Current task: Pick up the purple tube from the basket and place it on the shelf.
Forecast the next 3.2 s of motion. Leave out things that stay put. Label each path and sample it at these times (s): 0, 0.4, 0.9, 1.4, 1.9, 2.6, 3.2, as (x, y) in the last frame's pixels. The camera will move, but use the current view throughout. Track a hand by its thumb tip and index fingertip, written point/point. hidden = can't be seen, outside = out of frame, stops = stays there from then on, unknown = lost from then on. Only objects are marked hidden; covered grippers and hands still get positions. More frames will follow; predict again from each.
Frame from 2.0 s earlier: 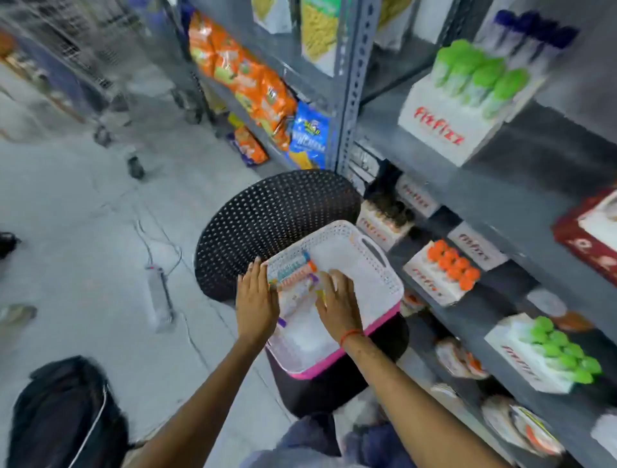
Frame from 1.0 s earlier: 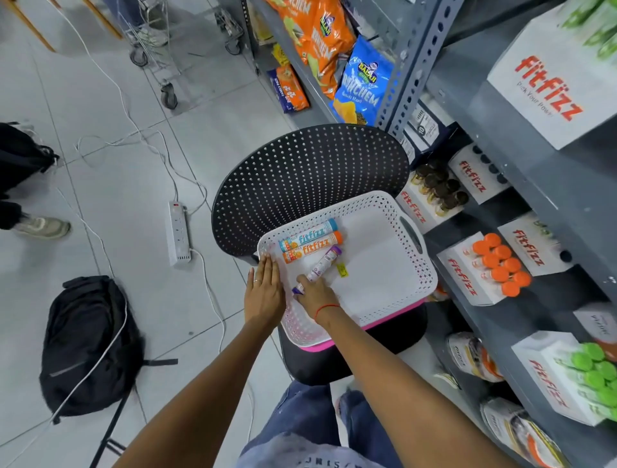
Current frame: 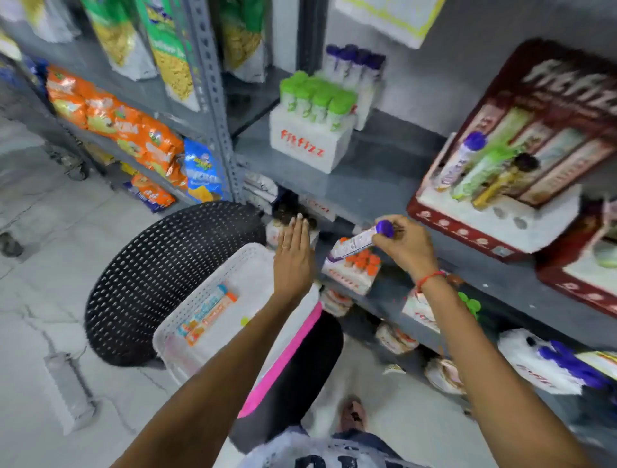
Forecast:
purple-capped fitfizz tube: (359, 242) (545, 237) outside outside outside stops
left hand: (306, 250)/(301, 226) (420, 226)/(397, 197) (419, 233)/(394, 204) (424, 233)/(399, 202) stops
right hand: (375, 242)/(376, 227) (565, 235)/(568, 215) outside outside outside outside outside

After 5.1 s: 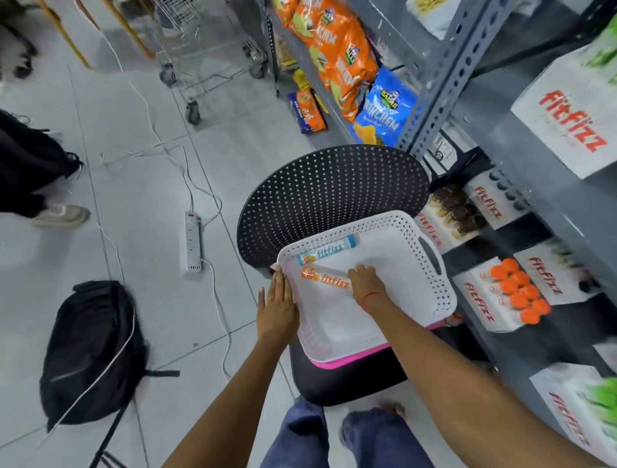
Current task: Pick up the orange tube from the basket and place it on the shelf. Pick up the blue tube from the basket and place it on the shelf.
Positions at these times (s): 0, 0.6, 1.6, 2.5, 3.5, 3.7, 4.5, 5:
orange-capped fitfizz tube: (329, 279) (436, 298) outside outside outside outside stops
blue-capped fitfizz tube: (327, 250) (327, 250) (327, 250) (327, 250) (327, 250) (327, 250) (323, 251) (326, 266)
left hand: (294, 297)/(282, 270) (349, 288)/(339, 261) outside outside outside outside (307, 288)/(285, 264) (299, 288)/(284, 263)
right hand: (356, 283)/(353, 273) (454, 300)/(458, 293) outside outside outside outside (337, 258)/(336, 241) (345, 241)/(361, 244)

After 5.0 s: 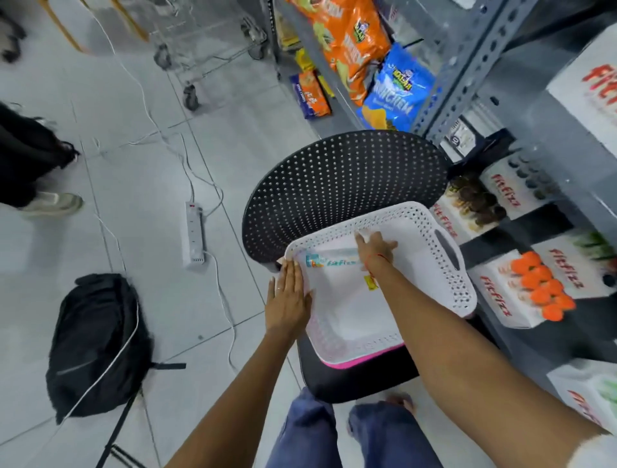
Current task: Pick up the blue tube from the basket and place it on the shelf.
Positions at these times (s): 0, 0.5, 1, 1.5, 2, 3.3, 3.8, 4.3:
blue-capped fitfizz tube: (335, 261) (333, 260) (499, 293) hidden hidden outside outside outside
left hand: (309, 287)/(293, 260) (308, 288)/(294, 261) (408, 275)/(394, 240) outside outside outside outside outside
right hand: (356, 235)/(372, 238) (344, 249)/(355, 249) (476, 279)/(486, 258) outside outside outside outside outside

